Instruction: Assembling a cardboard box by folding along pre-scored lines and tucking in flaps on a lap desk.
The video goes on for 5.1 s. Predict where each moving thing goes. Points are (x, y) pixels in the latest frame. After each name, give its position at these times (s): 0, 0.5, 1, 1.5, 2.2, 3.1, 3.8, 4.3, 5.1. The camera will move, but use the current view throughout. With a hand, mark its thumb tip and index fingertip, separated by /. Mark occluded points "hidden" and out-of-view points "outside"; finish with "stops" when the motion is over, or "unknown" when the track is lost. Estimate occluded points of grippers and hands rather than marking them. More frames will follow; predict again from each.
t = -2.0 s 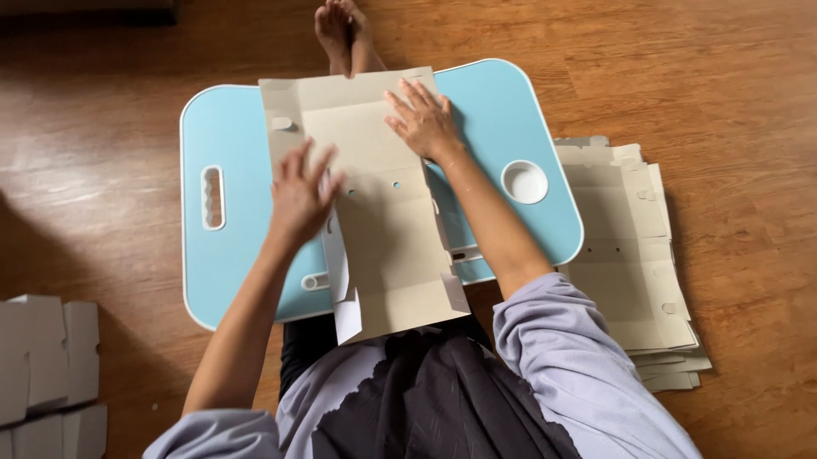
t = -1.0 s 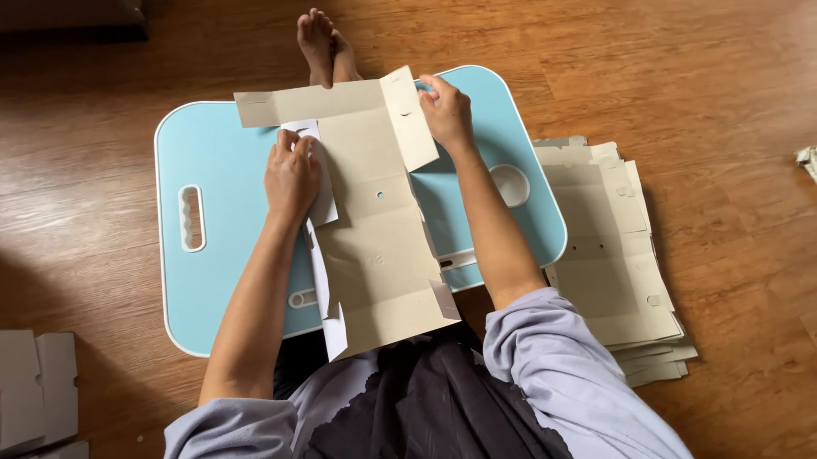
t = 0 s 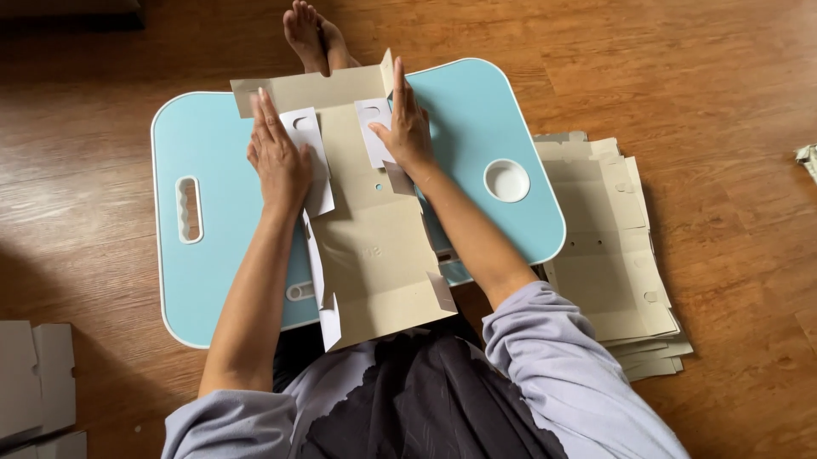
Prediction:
left hand: (302, 153)/(261, 96) (309, 150)/(245, 100) (311, 146)/(270, 89) (317, 137)/(302, 111) (331, 124)/(297, 97) (332, 118)/(295, 80) (345, 361)/(282, 300) (370, 330)/(351, 287) (364, 327)/(340, 285)
right hand: (369, 128)/(402, 62) (358, 126)/(361, 102) (356, 124)/(358, 100) (356, 123)/(358, 100) (355, 118)/(363, 99) (348, 105)/(358, 72) (493, 314)/(517, 242) (397, 321)/(400, 272) (422, 298)/(416, 281)

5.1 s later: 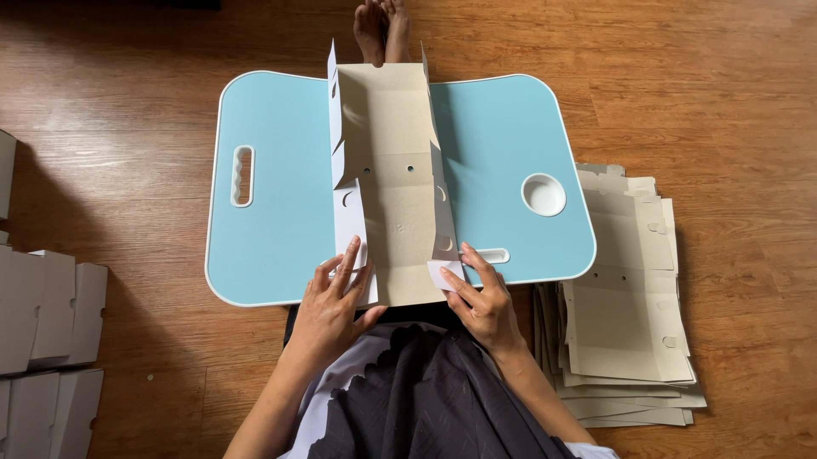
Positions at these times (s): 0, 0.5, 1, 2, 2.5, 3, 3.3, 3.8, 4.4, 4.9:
white and beige folding cardboard box: (391, 185) (383, 178) (383, 178) (374, 180) (374, 180) (366, 178) (364, 176) (363, 175) stops
left hand: (385, 307)/(369, 263) (354, 282)/(359, 251) (341, 256)/(343, 250) (314, 249)/(312, 224) (348, 250)/(350, 233) (432, 268)/(426, 254) (420, 266)/(417, 249) (416, 266)/(417, 252) (414, 267)/(412, 245) (413, 271)/(422, 246)
right hand: (445, 289)/(442, 271) (448, 263)/(442, 249) (441, 262)/(447, 265) (443, 239)/(454, 254) (440, 239)/(445, 234) (437, 242)/(428, 239) (437, 250)/(434, 235) (430, 252)/(432, 230) (428, 250)/(437, 233) (425, 253)/(426, 246)

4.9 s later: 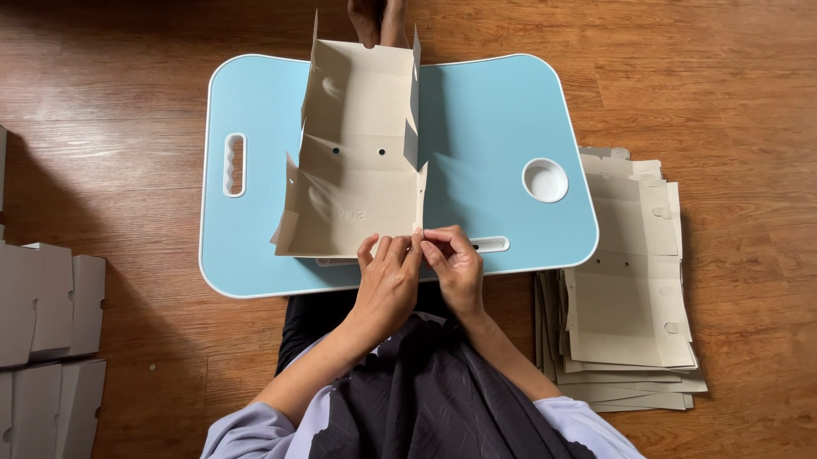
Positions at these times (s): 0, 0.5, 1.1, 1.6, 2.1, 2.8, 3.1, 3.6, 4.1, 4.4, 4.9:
white and beige folding cardboard box: (359, 156) (375, 155) (388, 157) (395, 154) (397, 158) (395, 154) (385, 154) (382, 160) (392, 157) (388, 152) (373, 141)
left hand: (409, 260)/(418, 234) (346, 226)/(360, 199) (356, 232)/(352, 217) (361, 229)/(359, 216) (386, 225)/(383, 210) (389, 221)/(383, 203) (371, 219)/(362, 202) (328, 211)/(328, 193) (442, 90)/(419, 98) (436, 121)/(425, 117) (415, 159)/(423, 146)
right hand: (421, 242)/(423, 235) (460, 224)/(461, 210) (363, 259)/(370, 231) (397, 249)/(399, 221) (420, 251)/(417, 220) (403, 253)/(401, 231) (370, 264)/(370, 251) (456, 185)/(454, 165) (461, 150)/(469, 168) (459, 156)/(467, 173) (443, 149)/(447, 159)

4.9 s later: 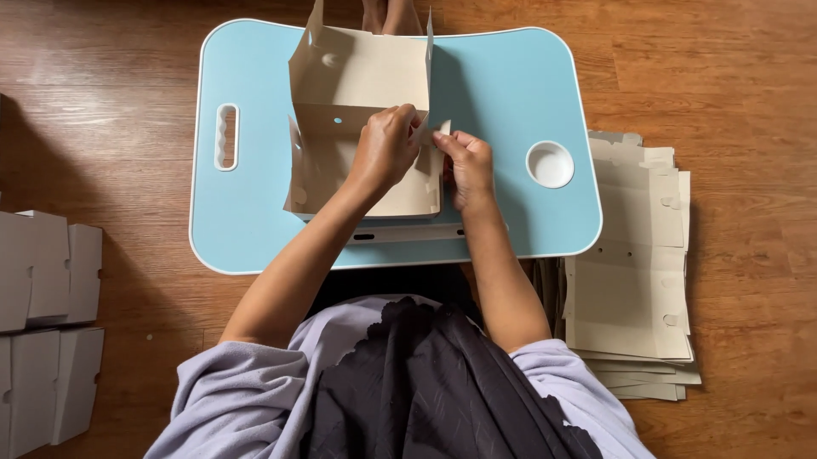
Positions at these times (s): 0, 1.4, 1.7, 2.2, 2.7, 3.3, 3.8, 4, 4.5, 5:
white and beige folding cardboard box: (361, 125) (362, 128) (370, 119) (366, 111) (358, 129) (382, 134) (396, 133) (398, 135) (405, 139) (405, 142)
left hand: (406, 145)/(415, 131) (411, 147)/(420, 135) (421, 151)/(423, 143) (431, 160)/(436, 137) (435, 183)/(447, 133) (316, 147)/(315, 165) (332, 164)/(343, 175) (345, 168)/(356, 176) (354, 169)/(364, 180) (361, 175)/(367, 189)
right hand: (436, 135)/(441, 146) (430, 139)/(434, 151) (430, 140)/(431, 154) (434, 131)/(433, 131) (439, 148)/(434, 140) (430, 121)/(430, 105) (357, 154)/(359, 154) (375, 162)/(367, 144) (382, 165)/(373, 148) (380, 162)/(371, 165)

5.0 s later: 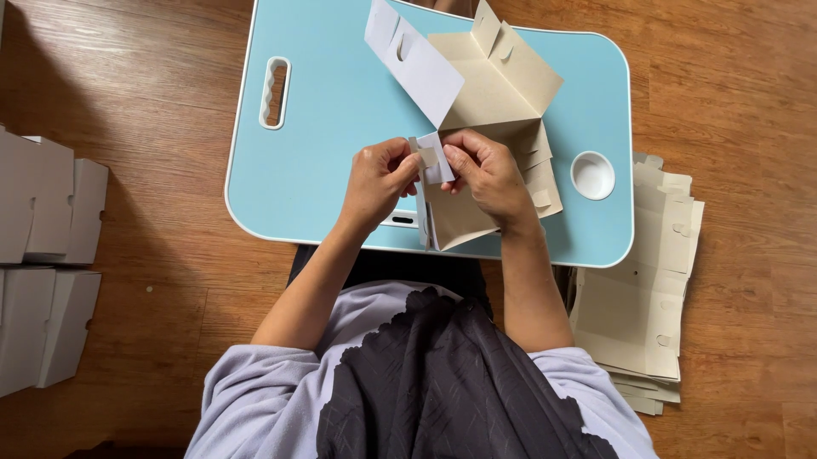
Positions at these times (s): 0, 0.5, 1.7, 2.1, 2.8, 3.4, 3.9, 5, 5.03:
white and beige folding cardboard box: (475, 130) (485, 133) (461, 97) (463, 114) (436, 127) (438, 105) (433, 108) (491, 135) (492, 135)
left hand: (417, 156)/(419, 172) (429, 164)/(422, 180) (386, 77)/outside (481, 183)/(478, 148) (497, 159)/(506, 163) (495, 122)/(513, 107) (503, 126)/(520, 120) (436, 141)/(417, 52) (442, 141)/(421, 53)
right hand: (445, 146)/(432, 148) (437, 156)/(434, 151) (536, 47)/(543, 13) (525, 116)/(579, 83) (519, 174)/(531, 170) (533, 144)/(524, 140) (530, 140)/(524, 127) (630, 118)/(635, 120) (629, 131)/(629, 134)

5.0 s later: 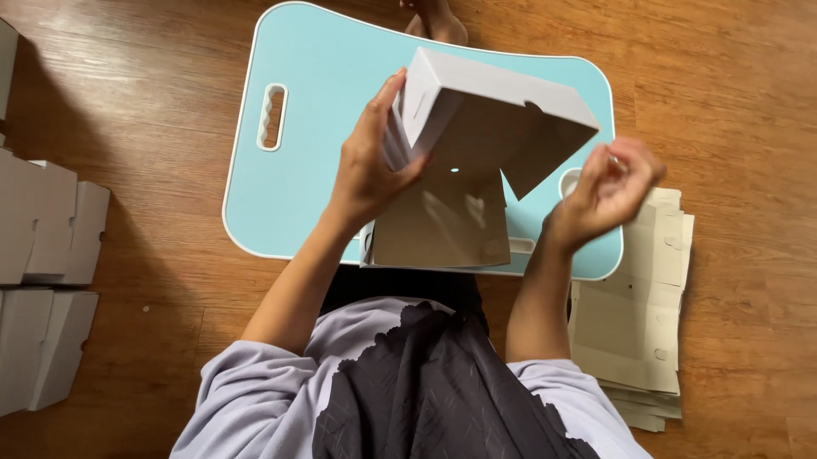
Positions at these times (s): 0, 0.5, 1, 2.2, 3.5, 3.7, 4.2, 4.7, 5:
white and beige folding cardboard box: (470, 156) (489, 185) (487, 186) (490, 174) (481, 173) (478, 179) (463, 140) (445, 127) (441, 125)
left hand: (425, 162)/(400, 82) (443, 184)/(464, 127) (413, 176)/(450, 177) (455, 172)/(441, 184) (434, 169)/(400, 104) (418, 163)/(391, 99) (382, 127)/(390, 99) (371, 88)/(388, 68) (357, 89)/(388, 58)
right hand: (598, 150)/(599, 153) (494, 181)/(549, 150) (526, 192)/(522, 192) (496, 197)/(482, 193) (449, 208)/(445, 181) (561, 213)/(556, 207) (508, 157)/(512, 141) (511, 106)/(507, 96) (492, 121)/(496, 87)

